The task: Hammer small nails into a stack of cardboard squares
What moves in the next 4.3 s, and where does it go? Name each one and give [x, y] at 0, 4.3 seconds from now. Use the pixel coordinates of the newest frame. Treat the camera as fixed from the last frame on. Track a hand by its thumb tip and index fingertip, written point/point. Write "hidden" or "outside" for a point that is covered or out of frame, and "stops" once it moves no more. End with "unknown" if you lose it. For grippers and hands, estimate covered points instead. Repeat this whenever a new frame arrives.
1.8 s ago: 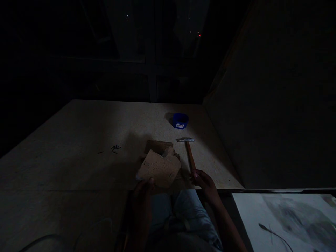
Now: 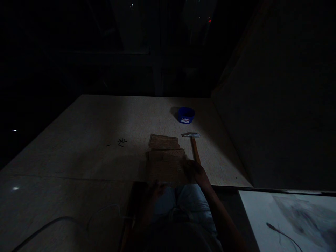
large cardboard square: [166, 167] [133, 185]
left hand: [160, 182]/[160, 183] [131, 198]/[134, 198]
right hand: [187, 165]/[187, 162] [157, 201]/[148, 197]

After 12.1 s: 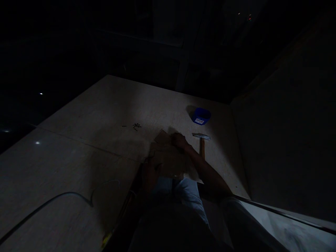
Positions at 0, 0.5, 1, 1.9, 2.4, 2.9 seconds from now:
large cardboard square: [168, 161] [168, 159] [154, 164] [167, 162] [168, 161] [174, 152]
small cardboard piece: [165, 139] [178, 128] [180, 148] hidden hidden hidden
stack of cardboard squares: hidden hidden [176, 164] [169, 152] [168, 151] [175, 147]
left hand: [162, 163]/[155, 156] [160, 162]/[155, 156] [136, 166]/[138, 168] [155, 157]/[153, 156] [154, 163]/[153, 157] [165, 152]/[163, 142]
right hand: [169, 141]/[171, 139] [185, 127]/[185, 127] [183, 140]/[180, 141] [190, 163]/[188, 160] unknown

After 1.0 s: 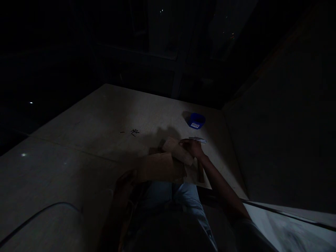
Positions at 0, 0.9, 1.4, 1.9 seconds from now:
large cardboard square: [153, 168] [166, 166] [166, 165] [173, 155]
stack of cardboard squares: [175, 167] [167, 155] [167, 155] [173, 151]
left hand: [136, 171]/[138, 173] [154, 161]/[152, 161] [153, 167]/[152, 162] [164, 156]/[162, 146]
right hand: [181, 143]/[178, 144] [189, 166]/[186, 163] unknown

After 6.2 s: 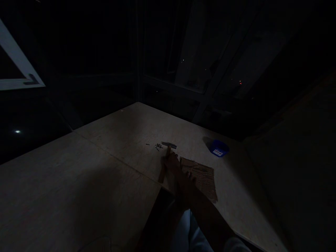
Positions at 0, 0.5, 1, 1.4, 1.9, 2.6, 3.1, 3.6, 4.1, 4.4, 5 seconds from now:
wooden-handled hammer: hidden hidden [193, 158] [237, 192] [242, 201] [240, 196] stops
small nail: hidden hidden hidden hidden hidden hidden [158, 149] hidden hidden hidden [202, 174]

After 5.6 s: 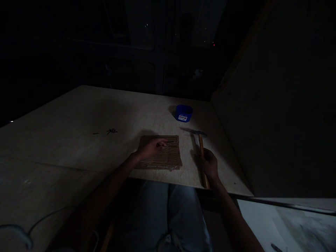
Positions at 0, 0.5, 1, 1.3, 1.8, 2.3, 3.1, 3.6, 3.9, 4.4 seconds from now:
wooden-handled hammer: [203, 155] [205, 155] [187, 151] [177, 155] [178, 158] [178, 160] [178, 160] [178, 160] [178, 160] [181, 158]
small nail: [163, 145] [159, 139] [157, 140] [166, 148] hidden hidden hidden hidden hidden [166, 149]
left hand: [164, 147]/[168, 142] [163, 139]/[161, 133] [160, 140]/[158, 135] [166, 147]/[167, 141] [165, 146]/[166, 144] [166, 147]/[168, 145] [166, 148]/[168, 145] stops
right hand: [199, 153]/[200, 149] [200, 153]/[203, 149] [183, 149]/[185, 140] [173, 151]/[176, 146] [175, 154]/[179, 150] [174, 153]/[179, 150] [174, 153]/[179, 150] [175, 154]/[180, 151] [175, 154]/[179, 151] [179, 151]/[178, 147]

